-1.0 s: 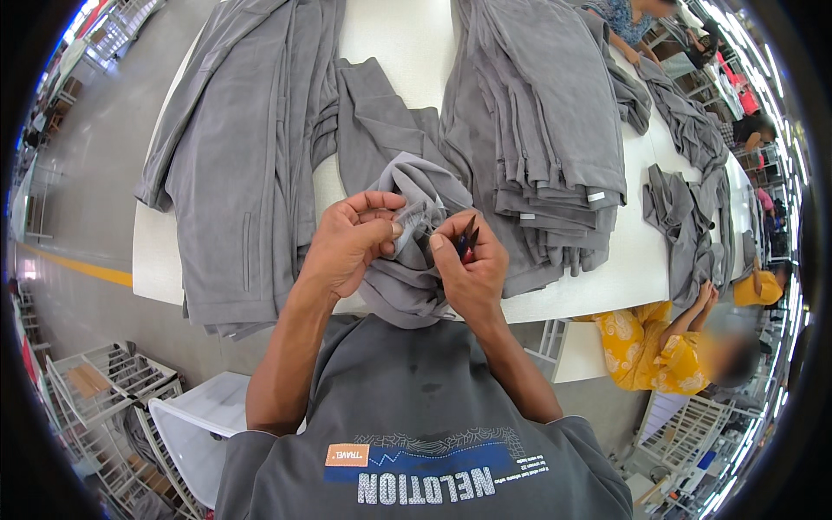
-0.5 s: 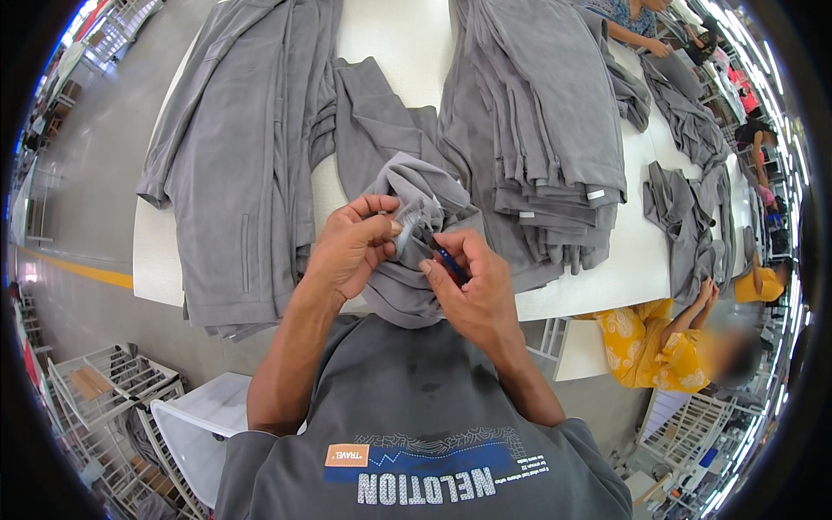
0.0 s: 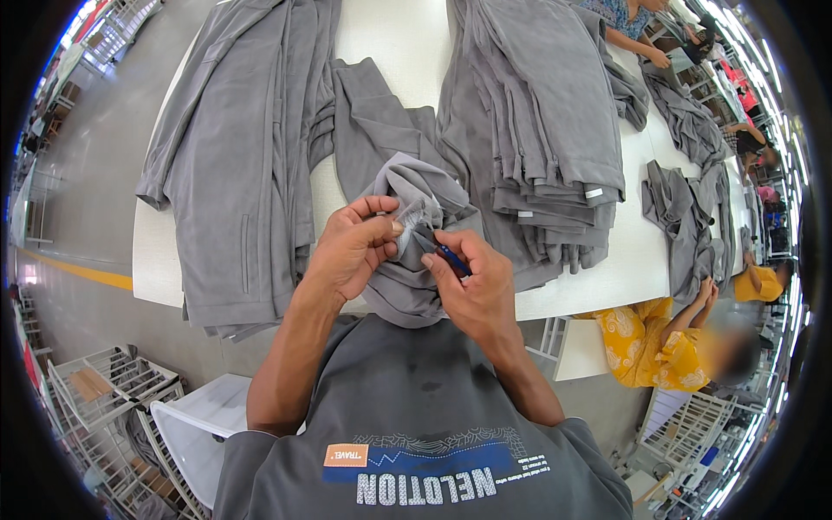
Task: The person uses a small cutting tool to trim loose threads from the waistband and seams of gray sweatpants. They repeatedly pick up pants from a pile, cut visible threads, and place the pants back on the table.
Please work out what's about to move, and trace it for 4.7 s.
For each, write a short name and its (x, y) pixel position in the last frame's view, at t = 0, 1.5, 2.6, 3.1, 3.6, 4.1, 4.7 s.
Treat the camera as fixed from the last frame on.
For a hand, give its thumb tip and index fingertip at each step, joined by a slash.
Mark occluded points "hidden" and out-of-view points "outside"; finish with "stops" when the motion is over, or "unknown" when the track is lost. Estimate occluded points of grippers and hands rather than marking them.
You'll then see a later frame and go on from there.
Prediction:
blue and red thread snips: (447, 256) (451, 252) (498, 250) (498, 277) (453, 261) stops
right hand: (429, 259)/(442, 239) (434, 249)/(445, 230) (466, 235)/(473, 235) (477, 276)/(485, 272) (426, 265)/(448, 239) stops

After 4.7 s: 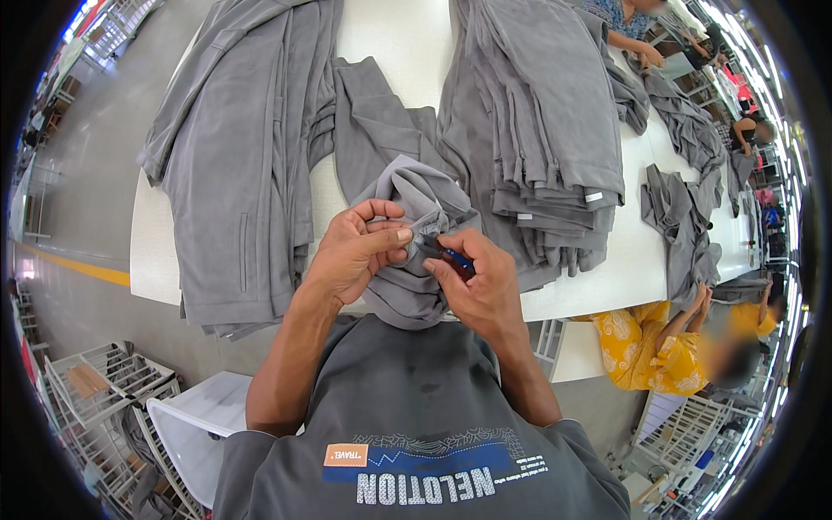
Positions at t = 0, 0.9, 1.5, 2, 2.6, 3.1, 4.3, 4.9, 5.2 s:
gray sweatpants: (419, 205) (419, 204) (419, 206) (418, 206) (415, 209) (401, 211) (394, 219) stops
blue and red thread snips: (452, 259) (452, 258) (470, 254) (477, 235) (542, 288) (458, 282) (433, 318) (444, 298) (435, 276)
left hand: (404, 228)/(398, 211) (407, 228)/(400, 209) (406, 230)/(400, 210) (410, 234)/(404, 212) (379, 225)/(385, 202) (323, 246)/(333, 220) (379, 283)/(380, 270) (380, 258)/(377, 263) (382, 256)/(382, 263)
right hand: (430, 262)/(448, 244) (430, 257)/(448, 247) (434, 249)/(446, 228) (445, 225)/(452, 220) (505, 281)/(518, 288) (434, 284)/(438, 265) (420, 325)/(423, 313) (417, 306)/(431, 277) (419, 286)/(424, 260)

